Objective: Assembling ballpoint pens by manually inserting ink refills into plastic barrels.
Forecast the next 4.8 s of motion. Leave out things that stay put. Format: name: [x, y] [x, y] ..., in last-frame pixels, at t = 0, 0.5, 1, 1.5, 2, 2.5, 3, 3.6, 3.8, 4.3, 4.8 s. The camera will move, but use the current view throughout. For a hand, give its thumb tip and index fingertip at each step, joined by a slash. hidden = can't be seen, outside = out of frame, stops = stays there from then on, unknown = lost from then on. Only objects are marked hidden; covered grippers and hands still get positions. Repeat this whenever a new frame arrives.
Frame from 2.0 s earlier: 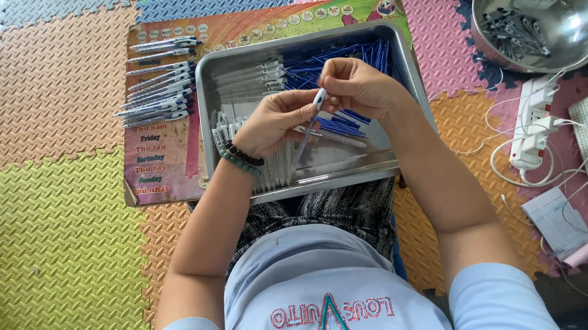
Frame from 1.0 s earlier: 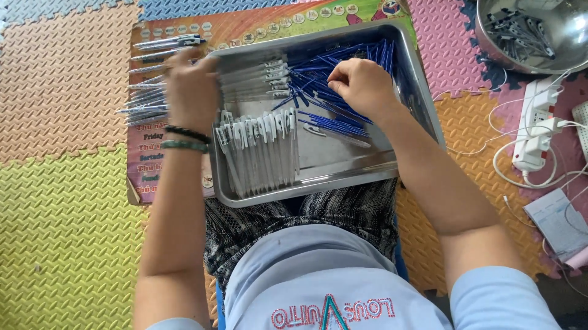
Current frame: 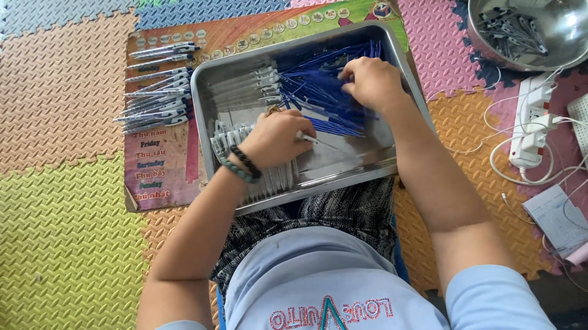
clear pen barrel with white clip: [323, 145] [310, 124] [290, 113] [294, 121] [304, 143] [292, 134] [321, 139] [312, 140] [312, 144] [316, 146] [311, 140]
blue ink refill: hidden hidden hidden hidden hidden hidden [352, 80] [324, 80] [313, 90] [327, 95] [311, 142]
left hand: [311, 143]/[313, 138] [319, 111]/[313, 107] [297, 99]/[297, 92] [304, 110]/[304, 102] [310, 133]/[309, 121] [290, 118]/[288, 105] [326, 137]/[328, 122] [317, 137]/[318, 124] [318, 140]/[319, 129] [323, 144]/[324, 133] [316, 138]/[313, 118]
right hand: [342, 87]/[341, 79] [355, 63]/[342, 65] [315, 62]/[311, 63] [313, 82]/[310, 81] [337, 112]/[334, 108] [312, 145]/[317, 143] [358, 64]/[373, 38] [324, 67]/[331, 46] [309, 78]/[312, 56] [327, 82]/[333, 63] [324, 94]/[319, 94]

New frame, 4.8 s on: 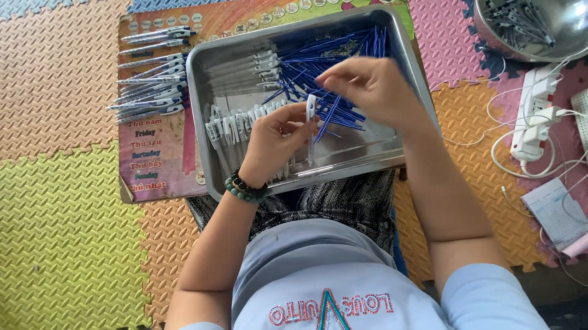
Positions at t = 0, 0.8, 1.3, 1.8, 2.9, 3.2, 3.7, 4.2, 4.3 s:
clear pen barrel with white clip: [311, 129] [304, 127] [306, 129] [304, 126] [306, 126] [288, 112] [157, 117] [154, 123] [154, 123]
blue pen plunger: hidden [337, 80] [328, 96] [318, 81] [318, 92] hidden hidden hidden hidden
left hand: [316, 128]/[313, 107] [313, 121]/[314, 104] [313, 125]/[319, 111] [312, 120]/[315, 105] [315, 129]/[317, 100] [290, 113]/[289, 83] [152, 125]/[167, 111] [207, 87]/[206, 76] [229, 88]/[240, 86]
right hand: [324, 81]/[319, 81] [338, 85]/[333, 84] [332, 89]/[330, 86] [318, 74]/[316, 64] [316, 86]/[319, 91] [322, 73]/[315, 69] [333, 73]/[334, 75] [369, 64]/[366, 59] [372, 56]/[371, 52]

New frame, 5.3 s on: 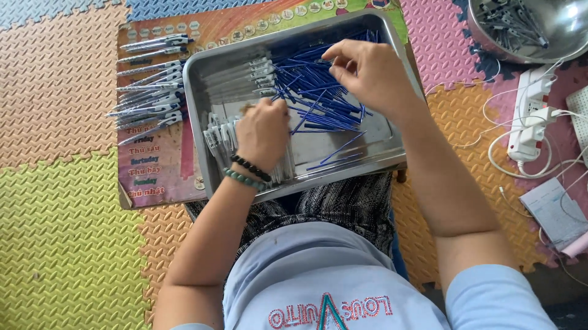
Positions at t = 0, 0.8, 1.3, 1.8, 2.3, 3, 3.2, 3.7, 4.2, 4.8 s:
clear pen barrel with white clip: hidden [301, 121] [302, 122] [287, 111] [306, 131] [304, 128] [300, 125] [296, 121] [296, 123] [300, 127]
blue ink refill: hidden hidden hidden [310, 133] [338, 61] [305, 122] [300, 127] hidden hidden hidden
blue pen plunger: hidden hidden hidden hidden hidden hidden hidden hidden [312, 90] [323, 79]
left hand: [284, 113]/[282, 120] [308, 120]/[305, 113] [304, 122]/[304, 114] [283, 108]/[280, 87] [310, 128]/[314, 113] [309, 125]/[312, 109] [301, 123]/[301, 94] [297, 119]/[294, 92] [298, 120]/[296, 93] [302, 125]/[306, 107]
right hand: [331, 71]/[322, 60] [308, 76]/[312, 71] [310, 86]/[300, 83] [306, 128]/[306, 122] [342, 46]/[356, 19] [309, 85]/[308, 79] [323, 63]/[313, 60] [332, 102]/[330, 101] [309, 98]/[308, 89] [315, 84]/[308, 74]

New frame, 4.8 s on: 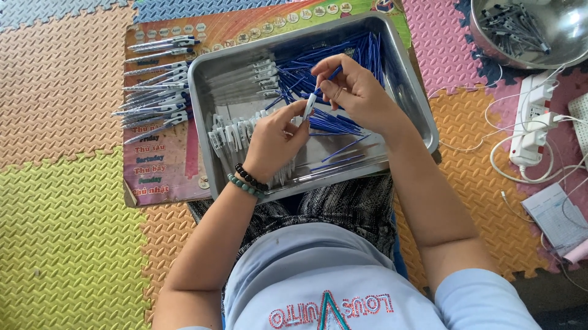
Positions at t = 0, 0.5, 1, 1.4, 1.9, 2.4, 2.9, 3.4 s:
clear pen barrel with white clip: [304, 126] [308, 128] [309, 129] [307, 125] [303, 123] [304, 121] [227, 88] [157, 128]
blue pen plunger: [328, 80] [324, 85] [322, 85] [319, 88] hidden hidden hidden hidden
left hand: [307, 125]/[311, 107] [314, 125]/[321, 109] [315, 126]/[322, 109] [310, 124]/[317, 99] [310, 128]/[316, 97] [308, 127]/[314, 94] [235, 97]/[225, 61] [149, 137]/[159, 123]
right hand: [320, 84]/[313, 75] [324, 73]/[326, 71] [326, 69]/[317, 72] [319, 79]/[316, 78] [319, 85]/[315, 84] [319, 81]/[313, 82] [328, 88]/[327, 86] [352, 81]/[349, 78]

